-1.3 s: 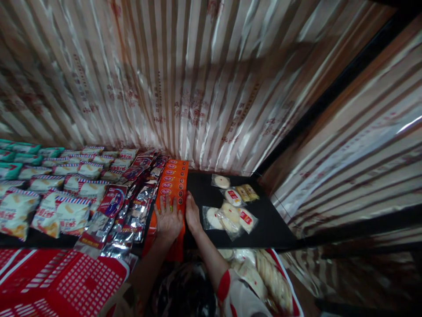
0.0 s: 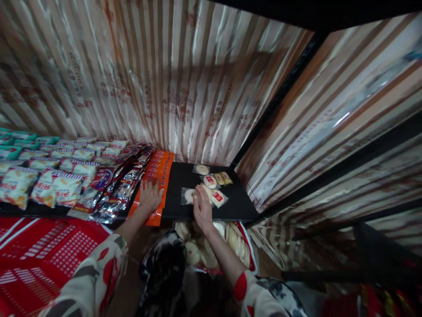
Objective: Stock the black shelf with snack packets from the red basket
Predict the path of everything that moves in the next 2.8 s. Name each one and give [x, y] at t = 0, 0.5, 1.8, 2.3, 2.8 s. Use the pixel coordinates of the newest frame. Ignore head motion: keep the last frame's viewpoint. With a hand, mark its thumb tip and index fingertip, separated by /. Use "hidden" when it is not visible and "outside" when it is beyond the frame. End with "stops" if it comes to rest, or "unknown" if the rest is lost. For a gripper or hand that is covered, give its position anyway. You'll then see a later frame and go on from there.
round rice cracker packet with red label: [206, 191] [206, 191] [207, 193] [211, 171] [197, 169]
left hand: [162, 190]/[158, 179] [181, 217]/[183, 208] [195, 195]/[194, 187] [203, 170]/[204, 170] [192, 170]/[191, 169]
right hand: [195, 197]/[193, 187] [201, 203]/[201, 193] [217, 192]/[214, 193] [221, 167]/[218, 168] [200, 170]/[199, 172]

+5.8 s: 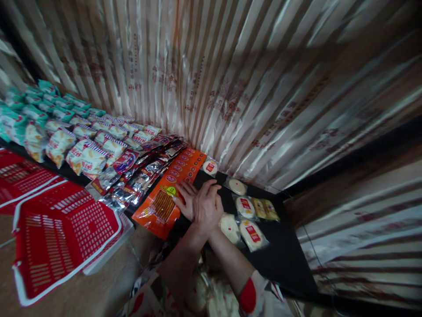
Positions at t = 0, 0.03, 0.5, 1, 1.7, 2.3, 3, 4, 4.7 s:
round rice cracker packet with red label: [229, 228] [229, 228] [229, 228] [229, 228] [229, 226] [232, 195] [211, 177] [209, 172] [209, 172]
left hand: [214, 191]/[215, 183] [215, 190]/[216, 183] [225, 188]/[224, 182] [218, 189]/[225, 185] [231, 209]/[228, 212] [228, 189]/[226, 188] [213, 185]/[212, 182] [216, 185]/[216, 177] [214, 191]/[215, 187]

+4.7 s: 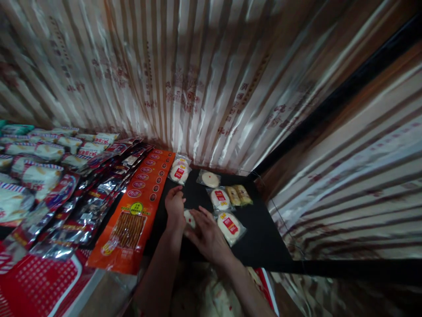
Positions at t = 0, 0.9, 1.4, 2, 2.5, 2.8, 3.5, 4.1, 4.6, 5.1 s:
round rice cracker packet with red label: [190, 220] [203, 224] [189, 204] [179, 182] [177, 179] [176, 179] [177, 183] stops
round rice cracker packet with red label: [231, 227] [231, 227] [231, 227] [231, 227] [231, 227] [231, 227] [228, 224] [228, 226] [230, 228] [239, 236]
left hand: [182, 194]/[182, 189] [184, 219]/[179, 208] [181, 206]/[177, 195] [184, 200]/[182, 186] [184, 194]/[185, 184] [184, 193]/[185, 184] [228, 236]/[235, 231] [231, 253]/[228, 233] [232, 263]/[234, 245] [233, 255]/[231, 238]
right hand: [190, 230]/[189, 212] [217, 231]/[207, 225] [192, 208]/[193, 205] [184, 188]/[185, 184] [185, 185]/[187, 182] [185, 184]/[188, 181] [237, 236]/[235, 225] [242, 259]/[235, 245] [241, 247]/[255, 232] [246, 251]/[250, 235]

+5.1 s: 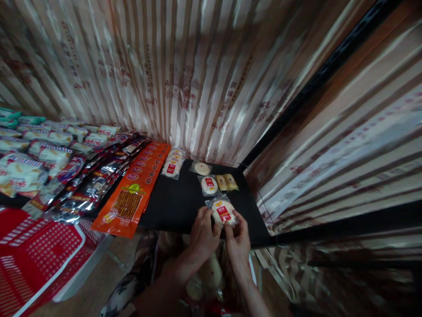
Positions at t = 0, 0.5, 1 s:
round rice cracker packet with red label: [224, 213] [226, 225] [228, 226]
left hand: [215, 224]/[215, 213] [214, 218]/[213, 210] [211, 216]/[211, 211]
right hand: [226, 220]/[232, 211] [231, 234]/[237, 223] [234, 231]/[241, 225]

